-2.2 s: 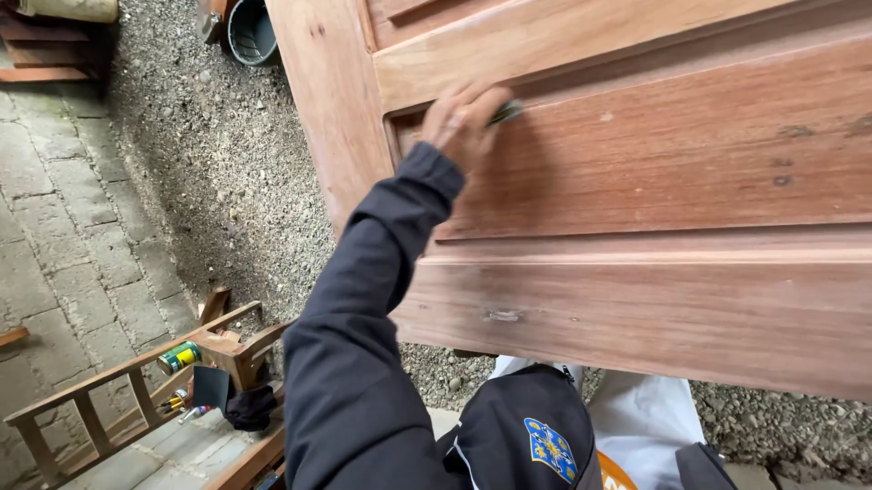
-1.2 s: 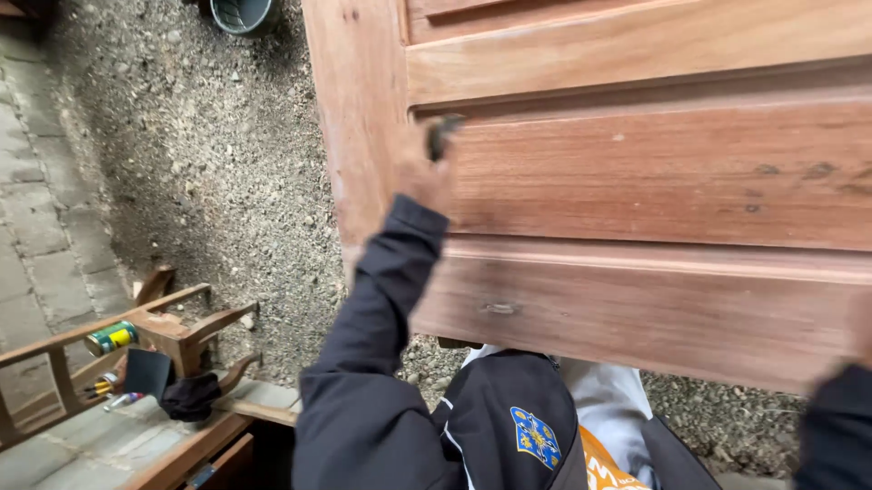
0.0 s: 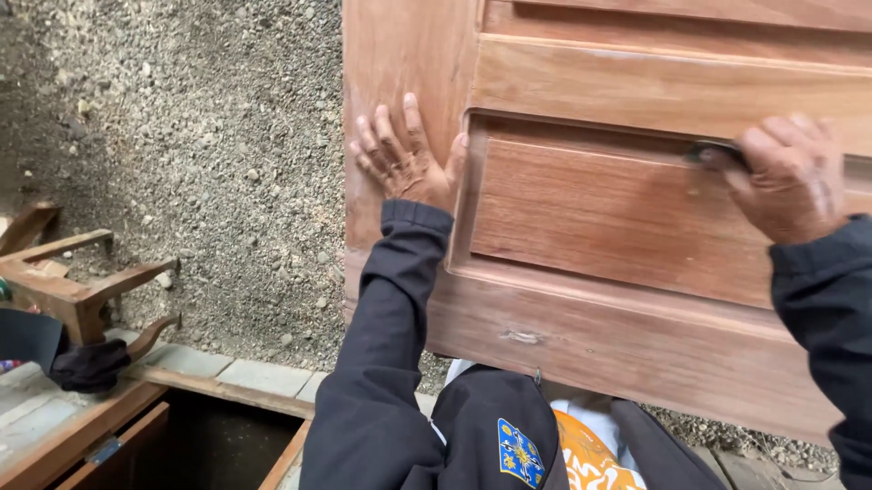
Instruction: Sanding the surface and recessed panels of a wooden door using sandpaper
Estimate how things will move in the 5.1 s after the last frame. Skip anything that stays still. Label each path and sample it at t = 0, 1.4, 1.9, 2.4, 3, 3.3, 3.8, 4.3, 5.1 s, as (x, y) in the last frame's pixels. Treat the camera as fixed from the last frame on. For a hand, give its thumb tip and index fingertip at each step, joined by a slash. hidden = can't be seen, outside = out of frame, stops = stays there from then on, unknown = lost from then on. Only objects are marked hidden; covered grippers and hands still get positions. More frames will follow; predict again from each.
folded dark sandpaper: (714, 152) (502, 121) (483, 116) (530, 132) (564, 135) (552, 140) (623, 147) (653, 150) outside
left hand: (463, 134)/(405, 97) (448, 122)/(410, 98) (446, 122)/(410, 96) (442, 124)/(410, 97) (443, 122)/(410, 96) (440, 126)/(410, 99) (438, 120)/(407, 95) (443, 118)/(413, 86) (577, 160)/(538, 126)
right hand: (702, 153)/(750, 164) (507, 126)/(529, 131) (489, 120)/(511, 126) (545, 126)/(563, 141) (579, 128)/(597, 148) (572, 131)/(581, 149) (642, 142)/(650, 159) (680, 152)/(677, 158) outside

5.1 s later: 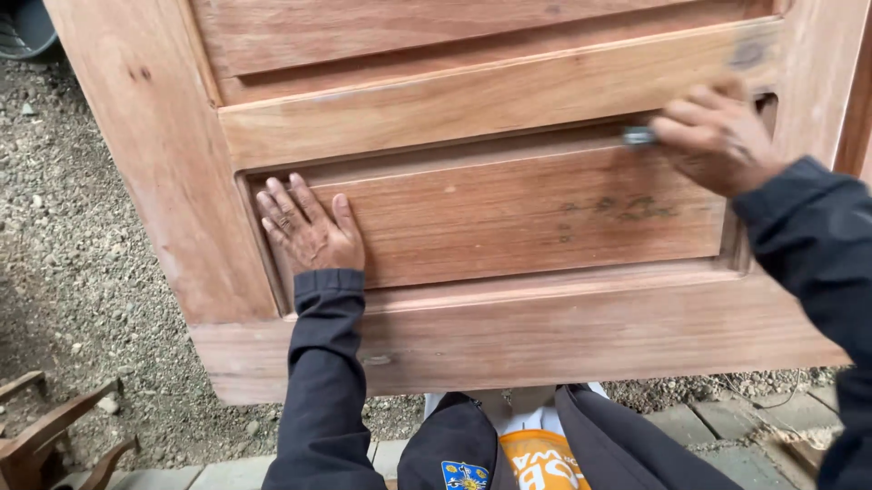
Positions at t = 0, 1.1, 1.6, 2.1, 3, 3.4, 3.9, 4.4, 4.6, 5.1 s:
folded dark sandpaper: (638, 136) (647, 207) (824, 253) (797, 249) (801, 249) (834, 94) (759, 27) (762, 14) (787, 73) (777, 143)
left hand: (339, 195)/(291, 177) (388, 255)/(346, 233) (736, 224)/(740, 210) (717, 110)/(713, 50) (698, 112)/(734, 67) (505, 146)/(496, 102) (428, 160)/(399, 126) (428, 157)/(399, 125) stops
right hand: (667, 125)/(663, 135) (677, 214)/(655, 196) (828, 260)/(833, 234) (806, 269)/(805, 238) (824, 266)/(821, 232) (843, 107)/(849, 80) (784, 49)/(775, 7) (788, 48)/(775, 14) (810, 89)/(797, 55) (781, 142)/(776, 120)

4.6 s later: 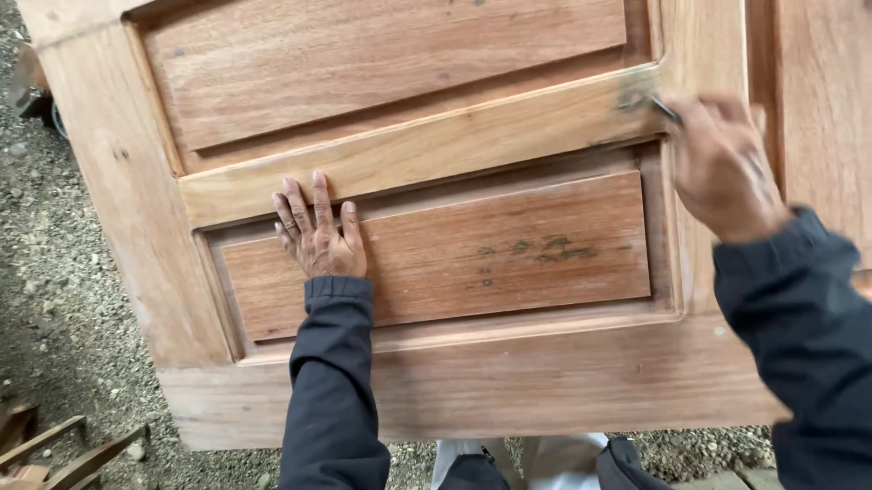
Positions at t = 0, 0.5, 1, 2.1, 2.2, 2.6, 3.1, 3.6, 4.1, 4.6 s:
folded dark sandpaper: (665, 110) (674, 177) (706, 111) (655, 128) (685, 117) (637, 123) (497, 158) (345, 186) (239, 213) (207, 221)
left hand: (349, 203)/(315, 175) (349, 201)/(316, 173) (350, 201)/(317, 174) (351, 204)/(319, 178) (351, 204)/(320, 178) (351, 202)/(321, 176) (346, 210)/(312, 184) (225, 288)/(176, 274) (227, 300)/(167, 284) (215, 302)/(156, 289)
right hand: (690, 124)/(668, 93) (680, 177)/(666, 155) (680, 140)/(713, 131) (641, 149)/(676, 131) (662, 141)/(702, 124) (626, 149)/(644, 133) (487, 178)/(514, 157) (340, 205)/(366, 180) (235, 229)/(244, 209) (202, 238)/(212, 216)

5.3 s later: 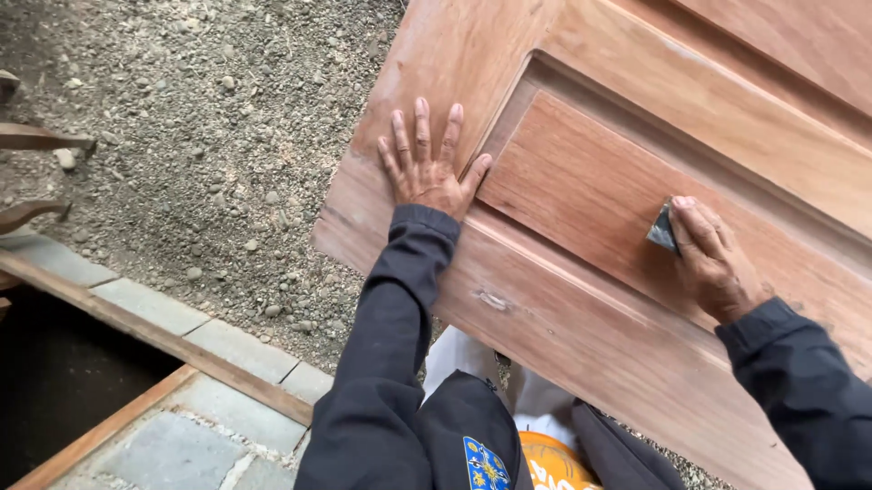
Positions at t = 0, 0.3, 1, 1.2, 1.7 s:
folded dark sandpaper: (665, 229) (528, 120) (562, 139) (705, 228) (700, 209)
right hand: (680, 235)/(665, 212) (558, 140)/(536, 111) (601, 150)/(567, 125) (714, 230)/(699, 207) (707, 219)/(703, 187)

